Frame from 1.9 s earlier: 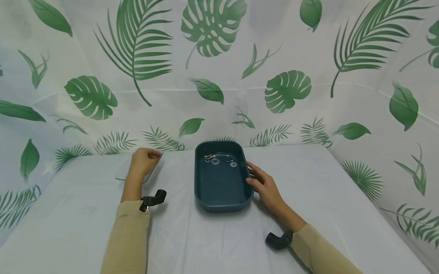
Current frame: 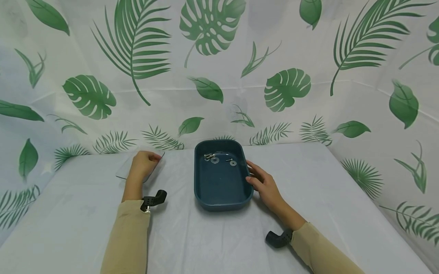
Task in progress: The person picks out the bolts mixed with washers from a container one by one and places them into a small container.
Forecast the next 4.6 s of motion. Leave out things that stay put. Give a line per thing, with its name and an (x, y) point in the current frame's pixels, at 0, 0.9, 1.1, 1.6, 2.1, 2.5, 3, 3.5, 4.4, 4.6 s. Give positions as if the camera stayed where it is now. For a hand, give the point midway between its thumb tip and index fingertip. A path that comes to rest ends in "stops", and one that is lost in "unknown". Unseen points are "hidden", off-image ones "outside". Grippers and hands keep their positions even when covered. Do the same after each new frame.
left hand: (166, 159) (167, 158) (167, 157) (169, 148) (175, 143) (180, 141) (188, 141) (194, 143) (206, 149) (203, 150)

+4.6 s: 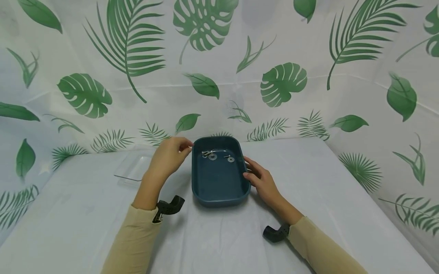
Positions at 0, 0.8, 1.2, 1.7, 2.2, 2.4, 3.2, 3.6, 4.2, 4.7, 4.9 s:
left hand: (200, 147) (196, 148) (199, 151) (219, 150) (230, 148) (232, 149) (235, 154) (236, 154) (239, 153) stops

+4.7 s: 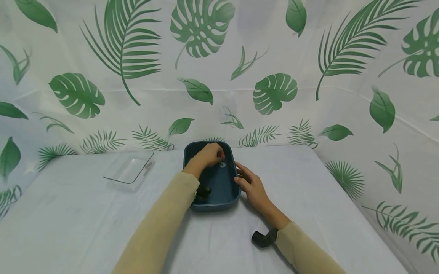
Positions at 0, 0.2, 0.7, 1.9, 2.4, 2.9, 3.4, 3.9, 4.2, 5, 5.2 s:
small silver bolt: (224, 160) (226, 161) (227, 156) (166, 148) (143, 150) (140, 158) hidden hidden hidden (146, 168) (147, 168)
left hand: (231, 159) (233, 159) (234, 155) (174, 151) (153, 148) (150, 156) (157, 161) (157, 161) (152, 162) (155, 168) (155, 167)

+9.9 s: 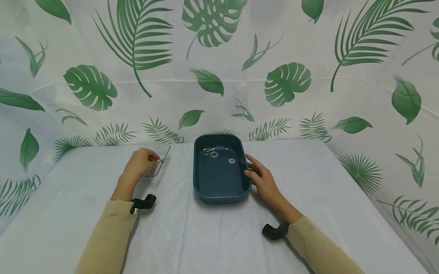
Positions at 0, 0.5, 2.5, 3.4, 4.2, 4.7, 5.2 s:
left hand: (165, 161) (165, 160) (166, 161) (166, 160) (166, 159) (168, 155) (171, 151)

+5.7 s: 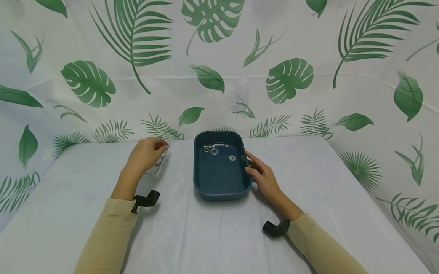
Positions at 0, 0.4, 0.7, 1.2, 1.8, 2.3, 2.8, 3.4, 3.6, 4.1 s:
left hand: (175, 146) (178, 146) (179, 147) (180, 147) (181, 148) (181, 148) (181, 149) (187, 150) (194, 149) (215, 143)

